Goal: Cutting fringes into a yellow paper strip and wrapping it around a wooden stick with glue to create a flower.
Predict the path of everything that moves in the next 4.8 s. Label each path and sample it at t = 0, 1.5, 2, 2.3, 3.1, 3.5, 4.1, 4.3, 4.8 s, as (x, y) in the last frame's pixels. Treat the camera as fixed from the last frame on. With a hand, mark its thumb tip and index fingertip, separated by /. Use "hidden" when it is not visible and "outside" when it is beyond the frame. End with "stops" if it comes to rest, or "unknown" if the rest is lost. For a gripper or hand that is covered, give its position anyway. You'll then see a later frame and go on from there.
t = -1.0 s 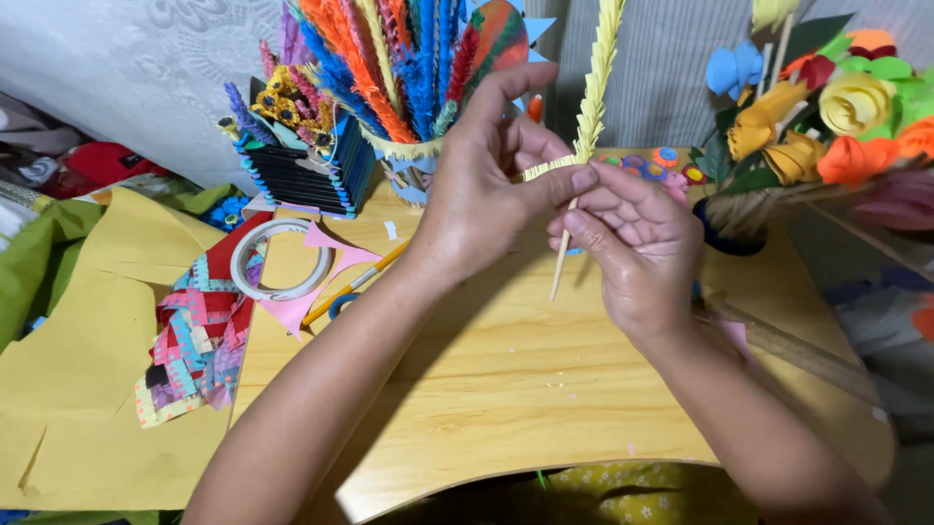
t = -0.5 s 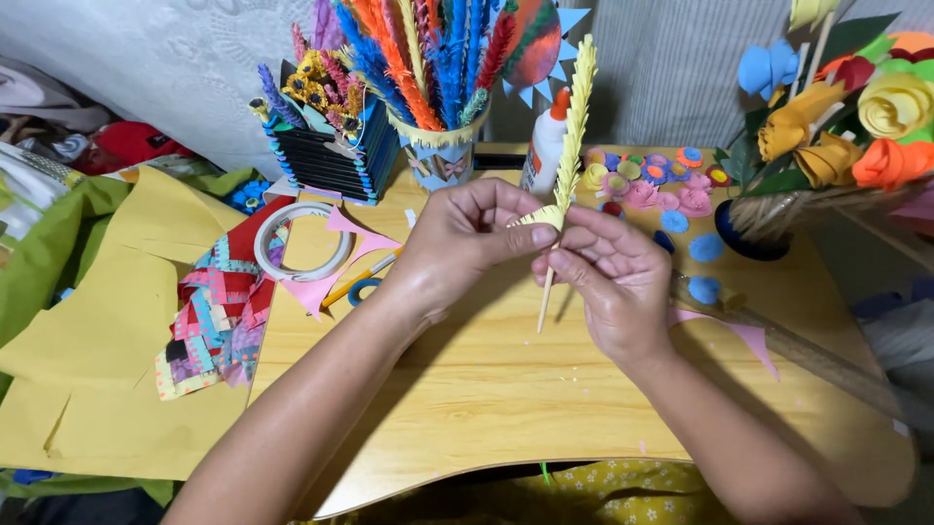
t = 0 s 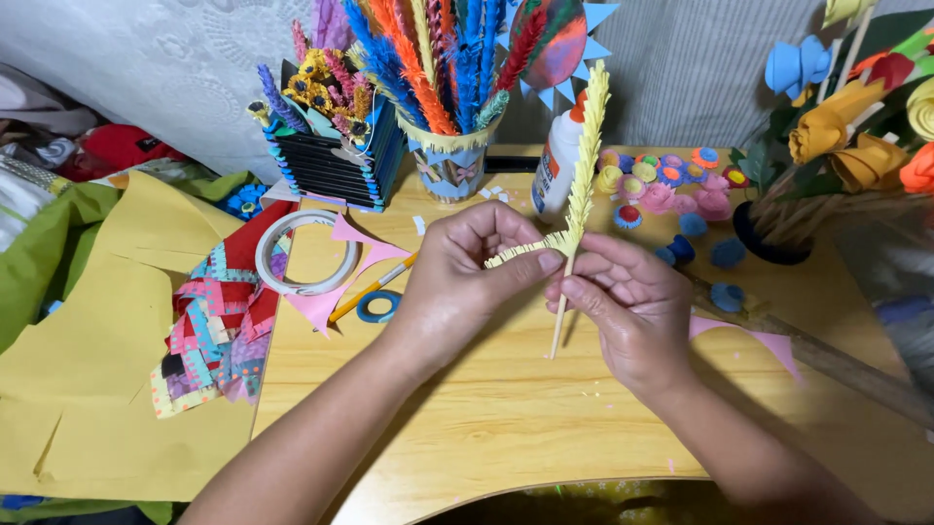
left hand: (570, 263)/(558, 245) (572, 276)/(545, 185) (566, 268)/(522, 186) (565, 266)/(524, 185) (571, 273)/(539, 184) (571, 275)/(526, 184) (567, 269)/(531, 183) stops
right hand: (569, 286)/(583, 234) (577, 298)/(613, 311) (550, 311)/(578, 277) (559, 301)/(587, 280) (569, 305)/(596, 283) (557, 310)/(576, 272) (563, 300)/(588, 261) (566, 298)/(591, 259) (570, 295)/(591, 260)

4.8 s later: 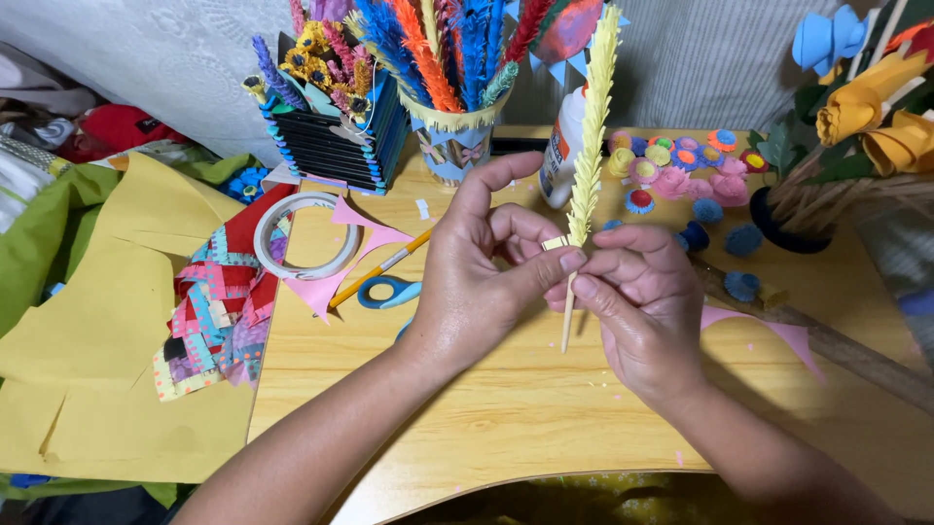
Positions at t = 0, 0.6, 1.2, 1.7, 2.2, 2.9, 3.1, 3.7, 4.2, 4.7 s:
wooden stick wrapped with yellow fringed paper: (587, 179) (580, 179) (595, 172) (595, 173) (584, 183) (675, 132) (671, 135) (673, 134) (653, 135) (593, 176)
white glue bottle with orange cap: (565, 143) (565, 143) (565, 143) (565, 143) (565, 143) (565, 143) (565, 143) (581, 118) (644, 224) (473, 132)
left hand: (581, 257)/(543, 164) (581, 256)/(542, 165) (574, 254)/(544, 171) (572, 255)/(541, 172) (560, 240)/(533, 164) (573, 251)/(565, 249) (610, 219)/(611, 210) (575, 167)/(601, 134) (632, 206)/(643, 187) (522, 172)/(504, 153)
right hand: (579, 282)/(601, 244) (568, 292)/(582, 247) (577, 281)/(593, 242) (581, 279)/(592, 246) (587, 270)/(586, 234) (666, 189)/(670, 156) (672, 180)/(669, 151) (670, 183)/(674, 153) (650, 184)/(642, 160) (608, 220)/(599, 187)

